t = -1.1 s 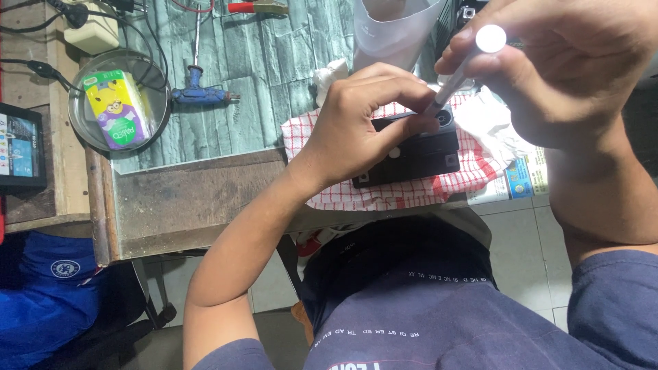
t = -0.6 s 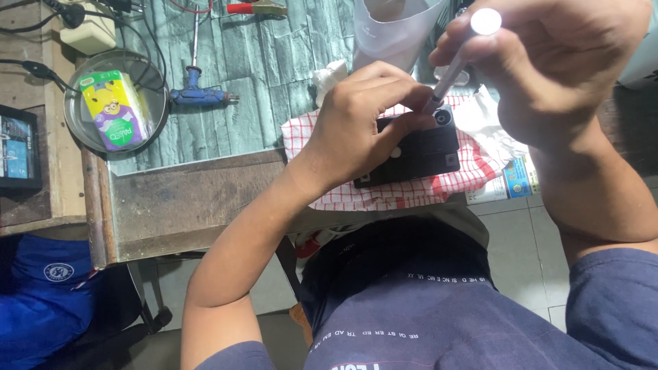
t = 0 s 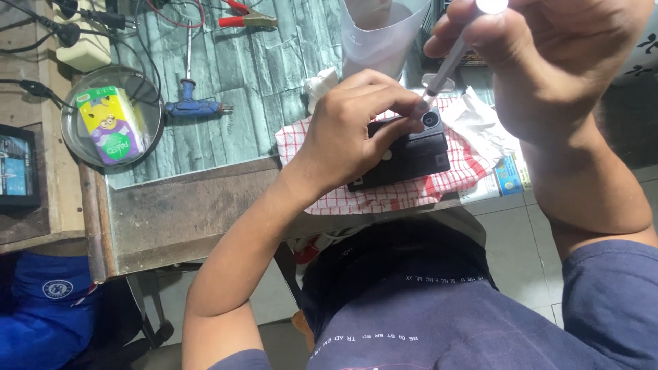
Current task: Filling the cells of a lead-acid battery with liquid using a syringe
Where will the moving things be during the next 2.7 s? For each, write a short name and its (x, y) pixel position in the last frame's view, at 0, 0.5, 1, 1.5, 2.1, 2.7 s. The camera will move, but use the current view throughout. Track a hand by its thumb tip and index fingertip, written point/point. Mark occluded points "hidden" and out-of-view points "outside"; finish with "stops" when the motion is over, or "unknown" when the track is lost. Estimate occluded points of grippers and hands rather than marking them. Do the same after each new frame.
plastic syringe with white plunger: (455, 54) (453, 58) (453, 59) (446, 70) (437, 81) (449, 62)
right hand: (467, 12)/(469, 16) (468, 20)/(477, 16) (468, 28)/(467, 22) (455, 48)/(454, 36) (437, 57)/(441, 59) (458, 24)/(449, 31)

